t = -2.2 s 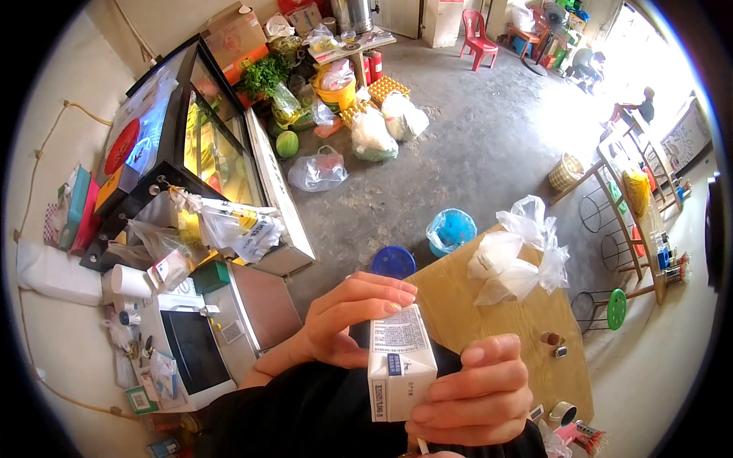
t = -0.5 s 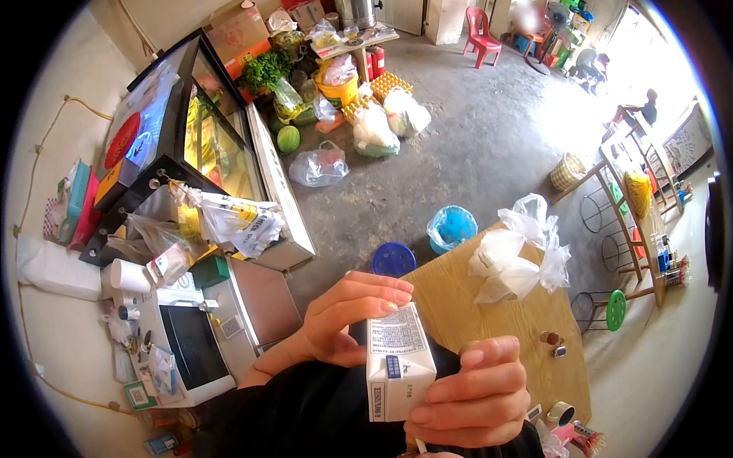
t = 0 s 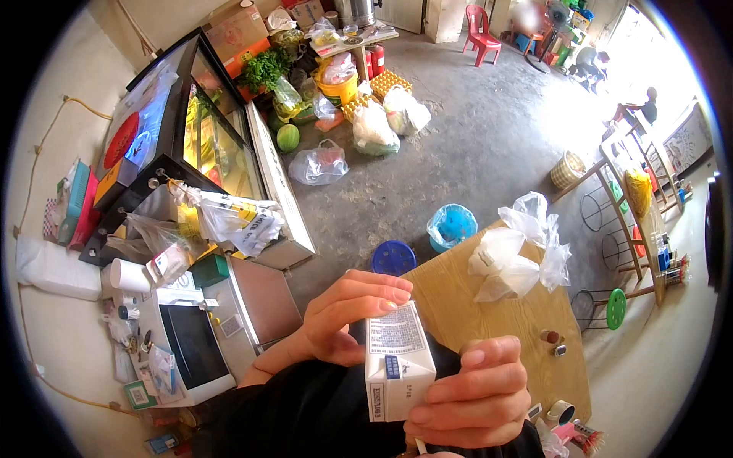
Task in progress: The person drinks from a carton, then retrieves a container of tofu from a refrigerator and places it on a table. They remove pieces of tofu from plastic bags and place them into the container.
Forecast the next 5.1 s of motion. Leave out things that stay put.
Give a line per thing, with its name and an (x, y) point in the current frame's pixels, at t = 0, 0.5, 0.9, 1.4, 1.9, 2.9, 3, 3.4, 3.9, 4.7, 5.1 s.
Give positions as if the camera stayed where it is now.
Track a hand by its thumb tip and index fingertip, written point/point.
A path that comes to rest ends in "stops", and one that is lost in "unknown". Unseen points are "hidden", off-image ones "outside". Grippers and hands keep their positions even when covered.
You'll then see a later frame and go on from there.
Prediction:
small white drink carton with straw: (397, 364) (399, 365) (397, 362) (422, 356) (452, 361) (532, 371) (524, 363) (505, 359) (499, 358) stops
right hand: (414, 425)/(418, 435) (419, 423)/(427, 432) (417, 428)/(418, 434) (442, 388)/(449, 391) (456, 387)/(473, 389) (529, 376)/(547, 376) (524, 369)/(540, 366) (504, 357)/(523, 362) (459, 362)/(466, 364) (356, 175)/(357, 177) (338, 118)/(336, 122)

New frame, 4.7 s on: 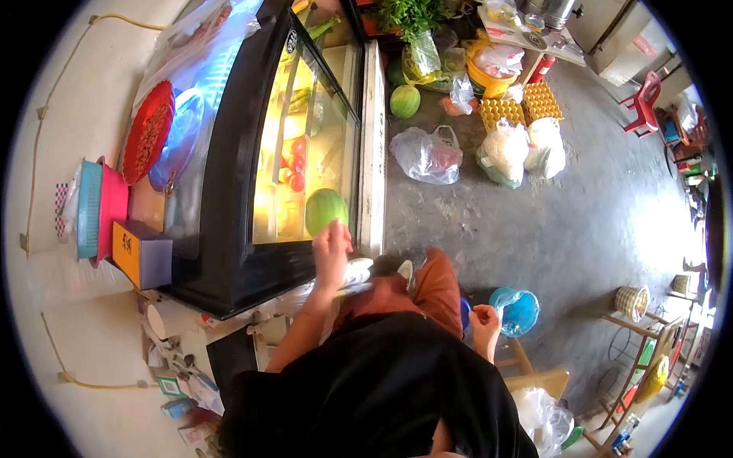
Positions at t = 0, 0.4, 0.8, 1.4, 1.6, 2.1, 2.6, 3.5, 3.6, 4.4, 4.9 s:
sliding glass refrigerator door: (305, 155) (305, 155) (305, 155) (312, 142) (314, 93) (332, 23) (331, 37) stops
clear plastic container with tofu: (332, 155) (332, 155) (332, 155) (332, 155) (332, 155) (332, 155) (332, 155) (332, 155) (332, 155) (338, 159) (369, 156)
left hand: (338, 219)/(348, 232) (305, 195)/(290, 197) (301, 237)/(277, 255) (305, 200)/(282, 211) (313, 138)/(287, 144) (329, 49)/(307, 54) (381, 184)/(390, 186) (361, 227)/(360, 224) (325, 216)/(321, 218) (262, 223)/(259, 215) (268, 226)/(269, 216)
right hand: (477, 307)/(476, 307) (502, 218)/(496, 221) (455, 129)/(468, 129) (375, 148)/(383, 137) (376, 136)/(384, 124) (409, 109)/(417, 98) (291, 134)/(293, 140) (261, 144)/(262, 149) (267, 143)/(267, 148) (327, 140)/(325, 147) (393, 131)/(388, 138)

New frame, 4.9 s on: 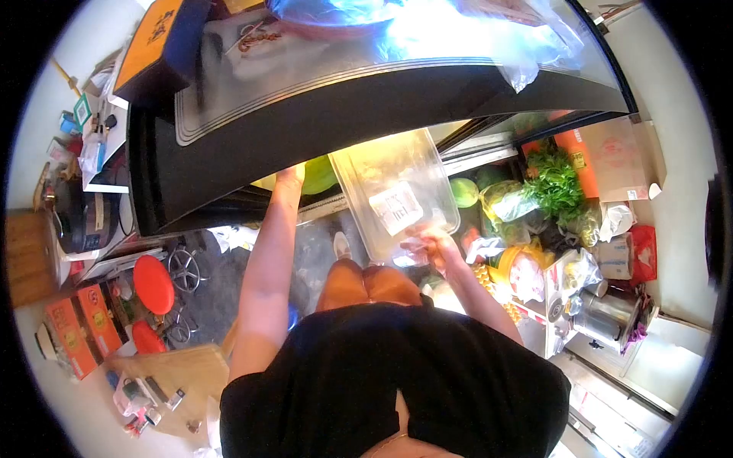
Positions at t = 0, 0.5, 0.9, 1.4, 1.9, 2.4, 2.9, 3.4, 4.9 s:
clear plastic container with tofu: (393, 192) (370, 207) (334, 265) (322, 321) (326, 337) (314, 338) (303, 356) (306, 372) (234, 351)
left hand: (279, 131)/(291, 125) (388, 265)/(347, 232) (367, 319)/(315, 318) (340, 367)/(311, 378) (332, 373)/(315, 381) (318, 377)/(312, 378) (311, 391)/(305, 388) (310, 401)/(305, 405) (282, 444)/(293, 440)
right hand: (423, 233)/(415, 227) (417, 259)/(409, 253) (378, 293)/(369, 291) (346, 344)/(340, 343) (342, 360)/(337, 358) (324, 370)/(319, 359) (314, 392)/(306, 388) (314, 398)/(306, 390) (260, 367)/(261, 366)

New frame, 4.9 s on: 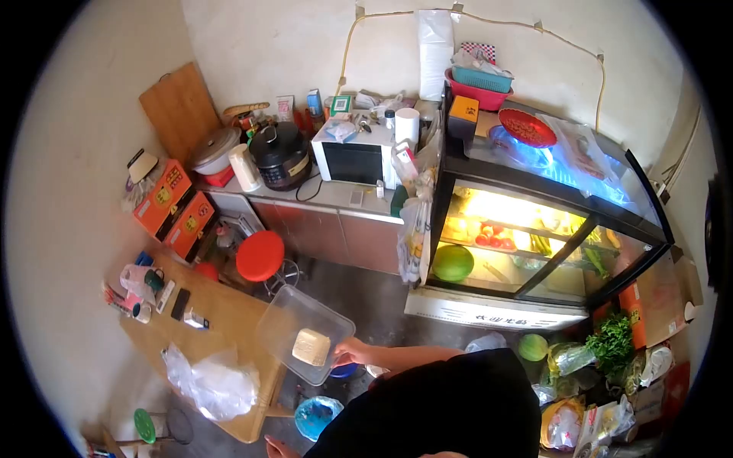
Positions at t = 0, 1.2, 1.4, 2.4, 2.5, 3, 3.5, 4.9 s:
clear plastic container with tofu: (306, 333) (289, 327) (280, 326) (244, 336) stops
larger white plastic bag of tofu: (221, 393) (221, 393) (221, 393) (234, 396) (235, 397) (234, 400) (232, 387) (200, 409)
knotted translucent plastic bag of tofu: (206, 364) (206, 364) (206, 364) (206, 364) (206, 364) (206, 364) (201, 373) (198, 351)
left hand: (264, 430)/(276, 438) (275, 362)/(277, 365) (272, 376)/(275, 378) (244, 411)/(233, 404) (254, 411)/(243, 402) (233, 411)/(226, 411) (239, 390)/(221, 392) (193, 373)/(187, 374)
right hand: (335, 347)/(334, 350) (315, 326)/(311, 332) (310, 332)/(305, 334) (235, 383)/(231, 378) (234, 390)/(223, 383) (223, 386)/(216, 384) (200, 364)/(200, 365) (191, 343)/(190, 344)

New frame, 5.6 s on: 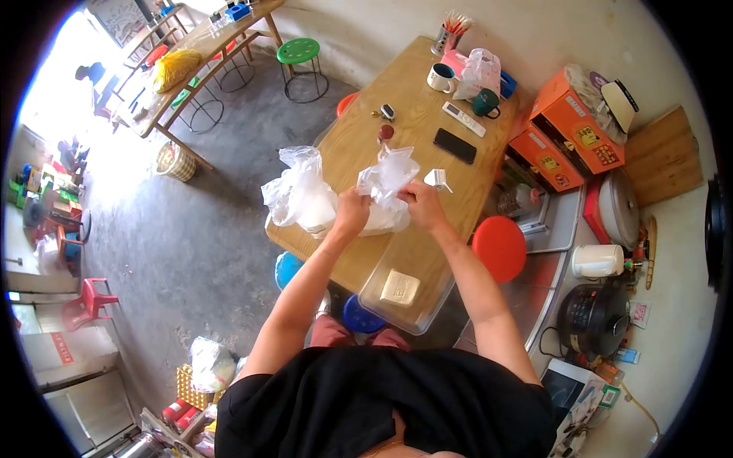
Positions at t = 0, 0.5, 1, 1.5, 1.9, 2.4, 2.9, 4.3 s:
knotted translucent plastic bag of tofu: (385, 197) (376, 196) (379, 194) (376, 194) (386, 200) (386, 209) (374, 208) (392, 207)
left hand: (369, 194)/(368, 196) (375, 197)/(375, 195) (372, 206)/(372, 208) (374, 209)/(377, 203) (375, 210)/(379, 200) (369, 219)/(376, 209) (373, 215)/(374, 208) (376, 201)/(375, 201)
right hand: (399, 194)/(399, 190) (387, 199)/(390, 196) (387, 208)/(389, 208) (385, 206)/(385, 202) (381, 216)/(375, 206) (382, 215)/(375, 206) (384, 219)/(383, 214) (387, 204)/(383, 200)

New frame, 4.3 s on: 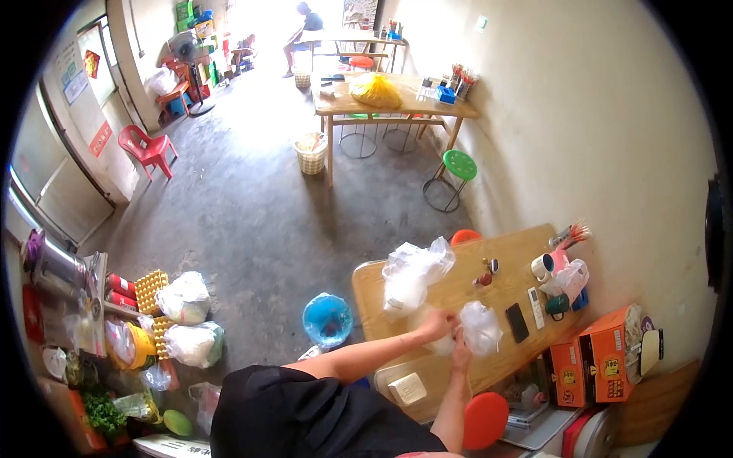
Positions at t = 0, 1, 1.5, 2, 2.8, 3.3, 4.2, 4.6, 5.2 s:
knotted translucent plastic bag of tofu: (466, 330) (462, 325) (459, 320) (451, 313) (447, 316) (439, 317) stops
left hand: (457, 318)/(453, 319) (458, 324)/(456, 320) (456, 320)/(454, 320) (453, 319)/(455, 317) (453, 314)/(454, 310) (442, 310)/(445, 312) (449, 316)/(448, 316) stops
right hand: (460, 326)/(458, 322) (479, 321)/(465, 327) (460, 321)/(462, 320) (450, 326)/(452, 318) (463, 307)/(463, 308) (457, 323)/(458, 322) (448, 325)/(450, 328) stops

